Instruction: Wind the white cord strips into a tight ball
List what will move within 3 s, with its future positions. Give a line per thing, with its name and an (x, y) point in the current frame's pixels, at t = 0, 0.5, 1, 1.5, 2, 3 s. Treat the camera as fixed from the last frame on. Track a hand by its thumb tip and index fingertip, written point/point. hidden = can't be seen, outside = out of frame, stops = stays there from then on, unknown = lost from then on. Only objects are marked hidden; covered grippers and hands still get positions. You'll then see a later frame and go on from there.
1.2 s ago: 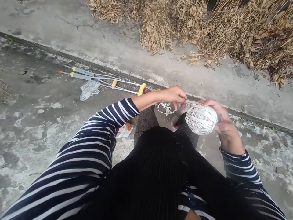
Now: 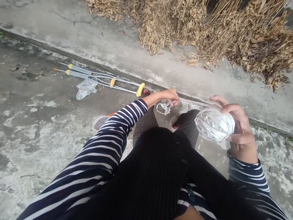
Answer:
ball of white cord: (214, 125) (231, 102) (231, 75) (258, 54) (246, 80) (247, 103)
left hand: (178, 101)/(177, 104) (184, 123)/(182, 124) (198, 119)/(200, 118) (196, 101)/(197, 92) (219, 81)/(215, 84) (215, 86)/(210, 91)
right hand: (226, 140)/(222, 114) (227, 119)/(243, 76) (217, 94)/(241, 63) (237, 71)/(278, 40) (253, 92)/(260, 58) (271, 124)/(250, 83)

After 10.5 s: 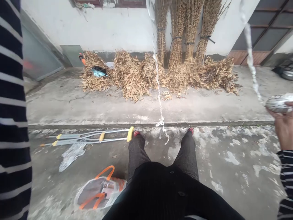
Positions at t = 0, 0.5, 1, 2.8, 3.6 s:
ball of white cord: hidden (243, 118) (195, 129) hidden hidden

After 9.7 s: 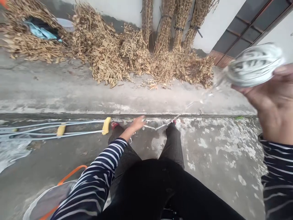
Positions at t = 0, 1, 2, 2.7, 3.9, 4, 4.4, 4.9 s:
ball of white cord: (255, 65) (180, 108) (183, 109) (184, 105) (165, 99) (163, 105) (159, 123) (160, 130)
left hand: (149, 122)/(148, 119) (156, 114)/(156, 107) unknown
right hand: (263, 72)/(253, 80) (185, 111)/(179, 96) (186, 114)/(186, 101) (191, 119)/(188, 94) (161, 108)/(165, 94) (160, 113)/(162, 100) (161, 129)/(158, 115) (165, 135)/(157, 125)

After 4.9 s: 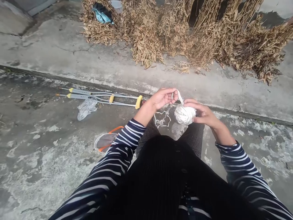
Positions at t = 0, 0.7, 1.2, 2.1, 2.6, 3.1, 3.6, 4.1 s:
ball of white cord: (185, 114) (186, 112) (195, 112) (189, 124) (195, 120) (193, 122) (192, 123) (202, 115)
left hand: (177, 89)/(177, 94) (174, 100)/(176, 99) (185, 106)/(183, 109) (171, 104)/(169, 107) (188, 111)/(190, 109) (183, 107)/(180, 110) (185, 108)/(183, 110) (188, 111)/(188, 112)
right hand: (189, 121)/(183, 108) (192, 117)/(190, 104) (203, 113)/(199, 102) (198, 133)/(193, 116) (203, 129)/(199, 113) (201, 131)/(197, 114) (200, 131)/(192, 109) (208, 123)/(207, 104)

